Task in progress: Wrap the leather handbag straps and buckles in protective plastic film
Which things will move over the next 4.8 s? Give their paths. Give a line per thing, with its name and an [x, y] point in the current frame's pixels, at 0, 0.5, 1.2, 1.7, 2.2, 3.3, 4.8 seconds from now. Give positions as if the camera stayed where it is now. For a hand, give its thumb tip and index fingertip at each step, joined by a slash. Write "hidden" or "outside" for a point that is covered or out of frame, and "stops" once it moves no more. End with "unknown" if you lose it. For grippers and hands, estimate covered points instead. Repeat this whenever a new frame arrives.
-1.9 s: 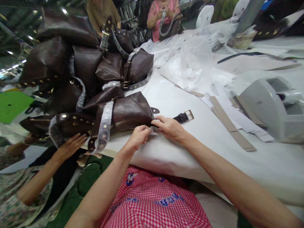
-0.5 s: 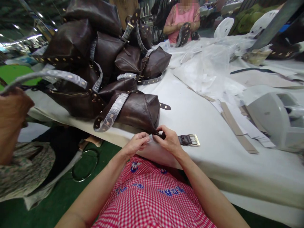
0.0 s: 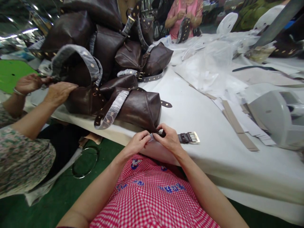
small clear plastic film piece: [151, 137] [151, 138] [153, 138] [149, 147] [153, 140] [146, 146] [151, 134]
left hand: [151, 137]/[149, 142] [151, 138]/[150, 142] [151, 138]/[151, 142] [151, 138]/[150, 140] [150, 137]/[150, 140] [151, 137]/[148, 134] [152, 135]/[147, 138]
right hand: [155, 133]/[156, 131] [159, 133]/[158, 129] [153, 138]/[154, 142] [153, 136]/[155, 140] [155, 139]/[154, 139] [151, 134]/[152, 137] outside

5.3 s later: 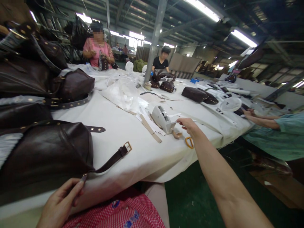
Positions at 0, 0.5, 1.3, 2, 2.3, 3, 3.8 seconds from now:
strip of clear tape: [175, 122] [159, 136] [86, 179] [86, 181] [87, 181] hidden hidden
left hand: [84, 181]/[81, 189] [82, 185]/[87, 187] [80, 188]/[83, 192] [79, 187]/[84, 185] [83, 184]/[85, 184] [83, 180]/[83, 181] [86, 180]/[78, 183]
right hand: [175, 119]/[176, 121] [157, 138]/[158, 139] [87, 179]/[91, 185] [92, 180]/[91, 181] [92, 178]/[93, 180] [90, 180]/[92, 180] [85, 179]/[91, 184]

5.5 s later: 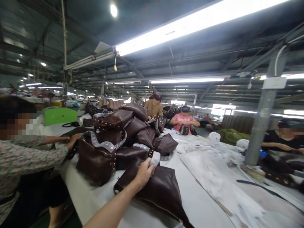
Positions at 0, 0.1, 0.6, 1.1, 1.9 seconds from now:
dark brown leather handbag: [157, 189] [160, 189] [170, 189] [168, 181] [173, 184]
left hand: [155, 166]/[153, 167] [158, 161]/[157, 162] [113, 193]/[111, 194] [135, 171]/[136, 169] outside

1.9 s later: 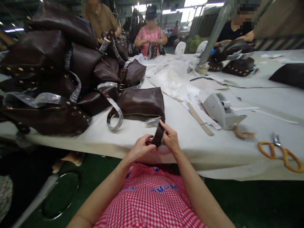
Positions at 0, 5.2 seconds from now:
left hand: [155, 148]/[156, 139] [151, 151]/[152, 146]
right hand: [163, 132]/[159, 121] [190, 109]/[184, 108]

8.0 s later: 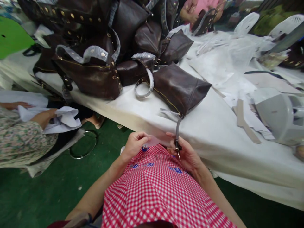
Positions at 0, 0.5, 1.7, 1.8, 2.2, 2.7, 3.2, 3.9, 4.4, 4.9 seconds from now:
dark brown leather handbag: [181, 89] [182, 87] [189, 86] stops
small clear plastic film piece: [152, 141] [163, 141] [167, 146] [168, 147] [171, 149] [169, 152] [167, 153] [167, 151] [167, 150] [168, 149]
left hand: [151, 138]/[150, 141] [162, 141]/[160, 144] [171, 150]/[168, 150] [170, 150]/[168, 151] [170, 150]/[168, 151] [171, 151]/[169, 154] [170, 148]/[167, 155] [168, 144]/[165, 152] [168, 144]/[166, 145] [170, 151]/[168, 146]
right hand: [175, 140]/[169, 136] [166, 143]/[169, 134] [187, 141]/[183, 135] [186, 139]/[183, 133] [182, 139]/[181, 133] [178, 139]/[177, 134] [179, 140]/[178, 134] [177, 138]/[176, 134] [177, 139]/[175, 135] [178, 138]/[177, 132]

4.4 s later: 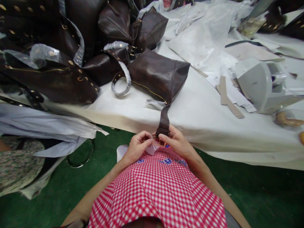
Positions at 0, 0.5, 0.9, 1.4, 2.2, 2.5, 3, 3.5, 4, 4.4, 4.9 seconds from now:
left hand: [153, 141]/[151, 142] [155, 147]/[154, 142] [156, 149]/[154, 147] [156, 147]/[152, 150] [157, 149]/[159, 148] [157, 147]/[160, 143] [156, 145]/[160, 144] [157, 148]/[158, 146] [157, 143]/[159, 142] stops
right hand: [158, 135]/[158, 130] [160, 133]/[160, 127] [161, 132]/[160, 126] [161, 131]/[160, 124] [159, 131]/[159, 129] [158, 131]/[158, 128] [159, 131]/[160, 127] [159, 131]/[160, 128] [158, 128]/[161, 128] stops

